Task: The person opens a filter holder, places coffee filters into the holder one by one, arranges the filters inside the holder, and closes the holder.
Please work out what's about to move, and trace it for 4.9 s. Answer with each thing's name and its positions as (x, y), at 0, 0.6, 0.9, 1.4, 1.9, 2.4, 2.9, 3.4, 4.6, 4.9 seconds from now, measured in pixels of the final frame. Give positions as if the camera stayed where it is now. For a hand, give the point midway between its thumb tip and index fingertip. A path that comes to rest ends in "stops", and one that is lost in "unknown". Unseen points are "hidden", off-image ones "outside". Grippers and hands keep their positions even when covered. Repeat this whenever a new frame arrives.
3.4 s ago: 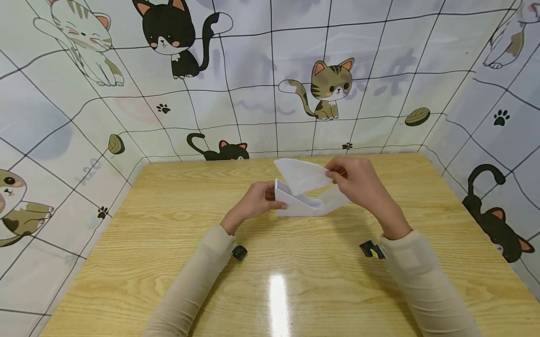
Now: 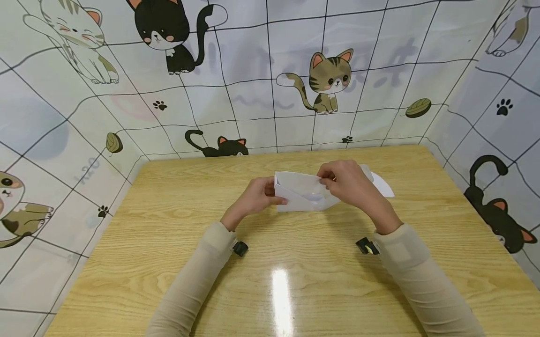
right hand: (323, 182) (322, 184) (322, 186) (320, 186) (318, 190) (317, 192) (317, 195) (316, 197) (313, 200) (313, 201)

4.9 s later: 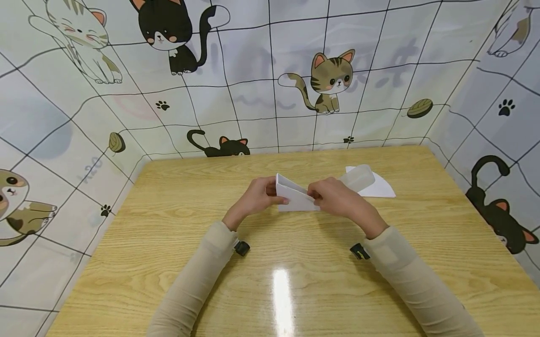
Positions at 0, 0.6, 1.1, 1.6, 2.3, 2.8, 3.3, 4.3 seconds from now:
right hand: (315, 200) (319, 191) (333, 171) (356, 151) (379, 144) (382, 146) (385, 151) (387, 177)

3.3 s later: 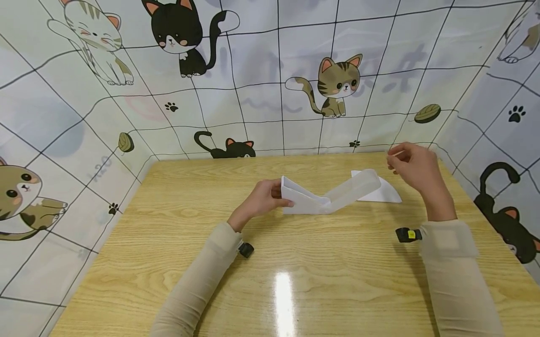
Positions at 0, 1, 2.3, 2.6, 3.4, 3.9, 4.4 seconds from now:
right hand: (392, 156) (393, 181) (394, 188) (395, 188) (399, 183) (401, 183) (402, 180)

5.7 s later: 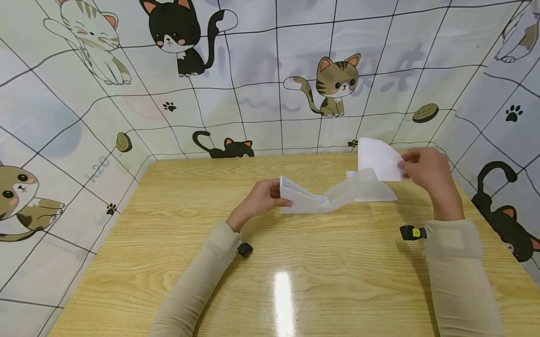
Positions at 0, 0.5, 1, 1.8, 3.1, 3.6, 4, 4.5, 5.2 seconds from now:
white paper coffee filter: (378, 161) (376, 151) (375, 145) (371, 142) (347, 150) (339, 151) (328, 155) (317, 163) (304, 171)
right hand: (404, 162) (404, 152) (406, 145) (403, 141) (378, 148) (368, 152) (357, 158) (345, 163) (332, 173)

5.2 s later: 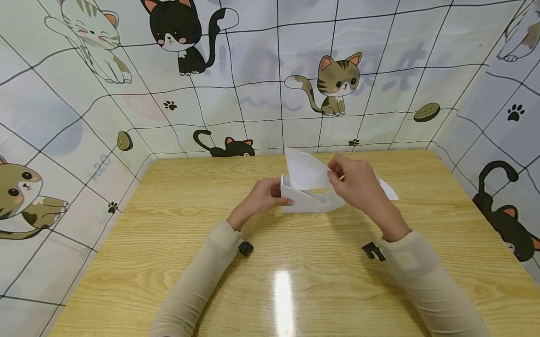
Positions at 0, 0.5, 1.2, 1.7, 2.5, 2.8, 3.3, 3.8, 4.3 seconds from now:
white paper coffee filter: (305, 170) (302, 176) (303, 182) (302, 185) (302, 184) (301, 186) stops
right hand: (333, 172) (327, 177) (327, 180) (324, 185) (323, 190) (323, 193) (322, 194) (321, 197) (319, 198)

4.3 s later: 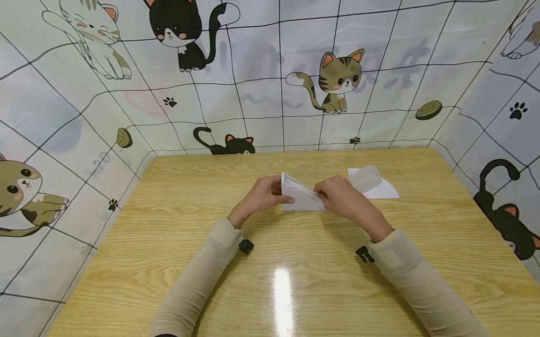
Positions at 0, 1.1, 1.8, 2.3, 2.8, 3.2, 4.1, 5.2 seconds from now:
right hand: (320, 196) (323, 200) (324, 190) (333, 178) (350, 167) (367, 157) (392, 167) (393, 183)

